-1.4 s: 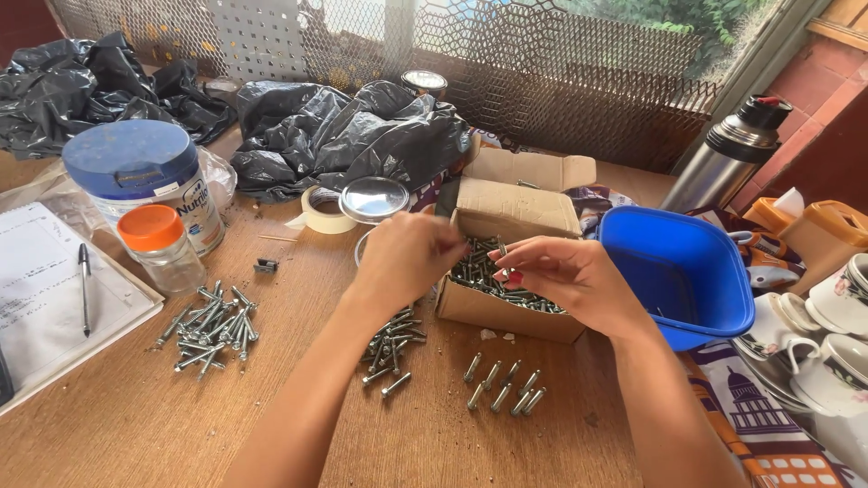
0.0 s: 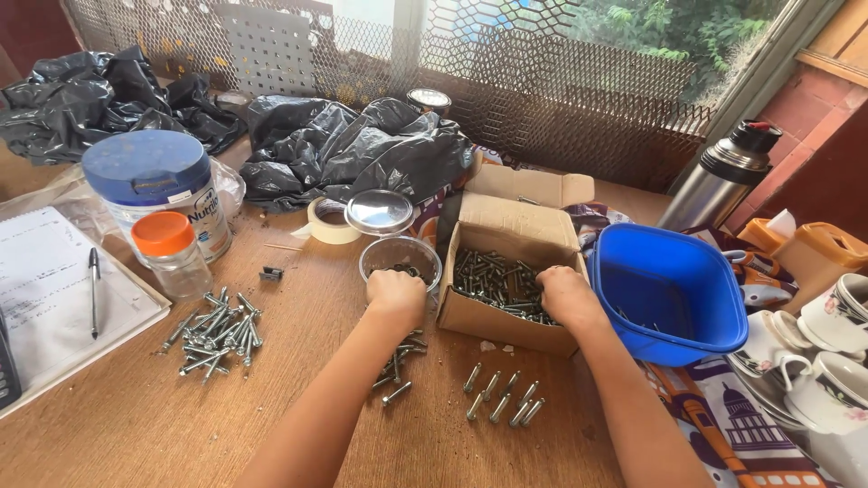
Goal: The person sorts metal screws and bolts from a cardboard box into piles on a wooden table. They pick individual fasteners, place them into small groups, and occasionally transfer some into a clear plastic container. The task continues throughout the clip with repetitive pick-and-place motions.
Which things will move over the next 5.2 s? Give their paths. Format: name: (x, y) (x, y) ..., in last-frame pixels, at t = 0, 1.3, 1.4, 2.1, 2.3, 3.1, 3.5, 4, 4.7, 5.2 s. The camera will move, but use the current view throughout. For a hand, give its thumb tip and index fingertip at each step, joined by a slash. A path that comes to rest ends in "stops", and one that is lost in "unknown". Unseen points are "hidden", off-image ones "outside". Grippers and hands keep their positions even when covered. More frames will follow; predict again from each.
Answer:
silver bolt: hidden hidden hidden hidden hidden (506, 268) (528, 291) (502, 391) (490, 424) (489, 419)
left hand: (413, 307)/(408, 303) (506, 241)/(510, 228) (494, 263)/(496, 254) (405, 313)/(401, 305) (403, 322)/(401, 301) (506, 271)/(510, 253) (523, 301)/(521, 297) (452, 343)/(459, 332) (469, 340)/(457, 328) (464, 325)/(458, 316)
right hand: (548, 290)/(542, 293) (532, 259)/(525, 234) (549, 250)/(540, 228) (497, 273)/(491, 266) (497, 273)/(494, 264) (504, 294)/(497, 280) (534, 305)/(525, 284) (513, 381)/(509, 385) (510, 409)/(511, 422) (547, 279)/(546, 275)

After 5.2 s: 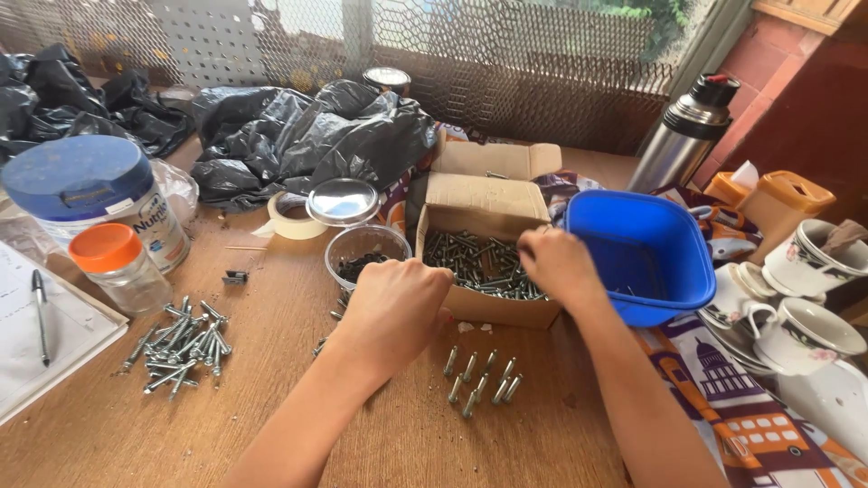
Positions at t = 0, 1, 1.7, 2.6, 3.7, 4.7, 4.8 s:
silver bolt: hidden hidden (503, 245) (488, 409) (479, 414) stops
left hand: (435, 312)/(429, 304) (444, 319)/(440, 299) (502, 269)/(504, 251) (496, 304)/(489, 279) (456, 281)/(444, 257) (450, 295)/(444, 270) (450, 295)/(445, 271)
right hand: (521, 255)/(520, 251) (519, 264)/(505, 262) (531, 268)/(520, 245) (500, 398)/(494, 404) (532, 283)/(530, 282) (514, 289)/(509, 284) (514, 288)/(509, 284)

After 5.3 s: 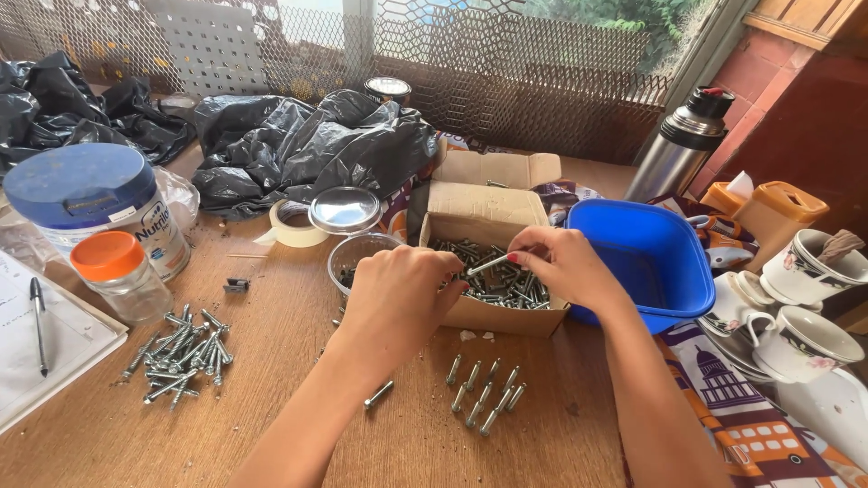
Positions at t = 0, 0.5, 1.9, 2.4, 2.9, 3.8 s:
silver bolt: (488, 264) (469, 355) (477, 430) stops
left hand: (452, 289)/(453, 278) (455, 287)/(463, 285) (460, 304)/(458, 286) (459, 307)/(457, 286) (444, 292)/(450, 280) (361, 320)/(360, 304)
right hand: (515, 257)/(512, 252) (490, 343)/(482, 343) (520, 262)/(516, 254) (512, 292)/(516, 282) (498, 264)/(482, 252) (501, 271)/(490, 264)

